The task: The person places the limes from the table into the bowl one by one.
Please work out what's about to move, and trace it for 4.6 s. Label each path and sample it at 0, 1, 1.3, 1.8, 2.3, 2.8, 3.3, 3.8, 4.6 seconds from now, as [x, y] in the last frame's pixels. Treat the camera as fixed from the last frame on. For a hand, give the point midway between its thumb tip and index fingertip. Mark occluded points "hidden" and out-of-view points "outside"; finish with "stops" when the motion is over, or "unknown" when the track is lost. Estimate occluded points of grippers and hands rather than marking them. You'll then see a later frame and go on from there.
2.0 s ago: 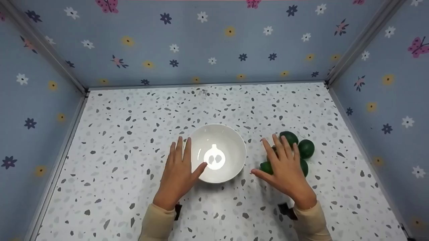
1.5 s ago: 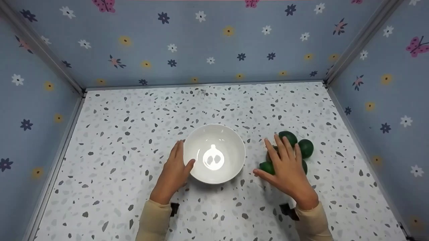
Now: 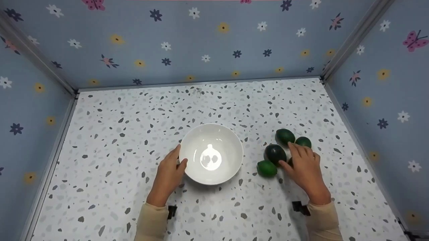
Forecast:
large dark olive-green lime: [275, 155] [275, 154] [275, 154] [275, 153] [276, 149] [273, 148] [266, 145] [253, 143] [230, 149]
right hand: [280, 149] [275, 152] [275, 153] [276, 152] [275, 150] [272, 149] [266, 145] [254, 142] [230, 148]

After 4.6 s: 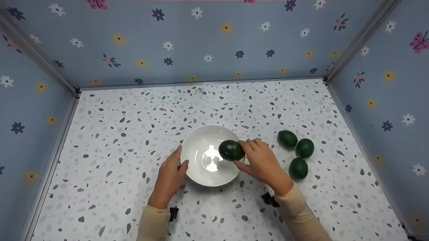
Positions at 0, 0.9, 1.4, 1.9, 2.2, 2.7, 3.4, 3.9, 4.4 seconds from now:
large dark olive-green lime: [231, 151] [220, 158] [219, 160] [221, 159] [223, 164] stops
right hand: [232, 149] [222, 157] [222, 159] [221, 156] [225, 151] [246, 147] [269, 157] [270, 167] [268, 167]

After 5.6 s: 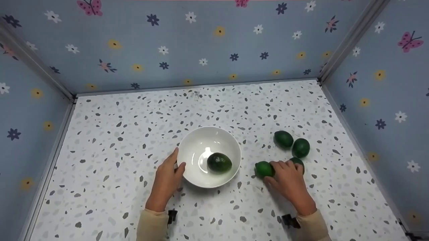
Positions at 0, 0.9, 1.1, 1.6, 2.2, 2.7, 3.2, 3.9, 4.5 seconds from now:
small bright green lime: [265, 169] [253, 149] [245, 147] [230, 148] [225, 153] [223, 156] stops
right hand: [263, 167] [252, 147] [244, 145] [228, 146] [223, 151] [224, 154] [225, 152] [246, 151] [261, 146]

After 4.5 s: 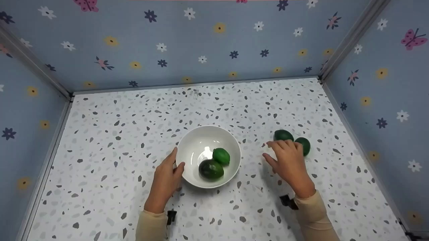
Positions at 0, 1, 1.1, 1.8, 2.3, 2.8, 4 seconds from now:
dark green lime: [284, 137] [284, 137] [284, 137] [283, 139] [284, 140] [283, 140] [264, 138]
right hand: [261, 146] [284, 135] [284, 135] [282, 137] [282, 138] [281, 138] [263, 137]

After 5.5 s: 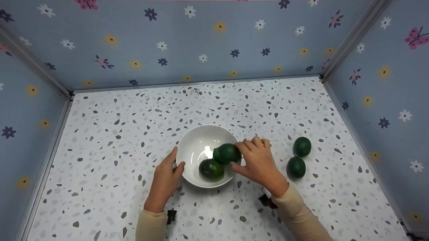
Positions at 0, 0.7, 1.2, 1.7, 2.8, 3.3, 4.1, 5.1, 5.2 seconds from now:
dark green lime: [229, 153] [226, 157] [216, 165] stops
right hand: [229, 150] [227, 154] [228, 154] [234, 152] [272, 142] [288, 143] [302, 146] [297, 150] [297, 149]

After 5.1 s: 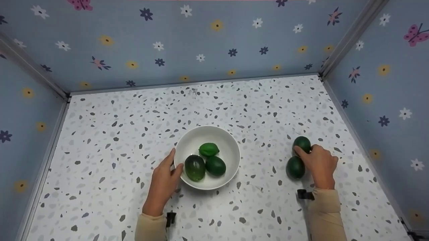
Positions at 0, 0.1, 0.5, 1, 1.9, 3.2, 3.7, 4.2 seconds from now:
dark green lime: [302, 146] [302, 145] [301, 145] [299, 140] [266, 139] [226, 150] [224, 152] [220, 156]
right hand: [296, 150] [297, 149] [297, 147] [295, 142] [264, 138] [223, 148] stops

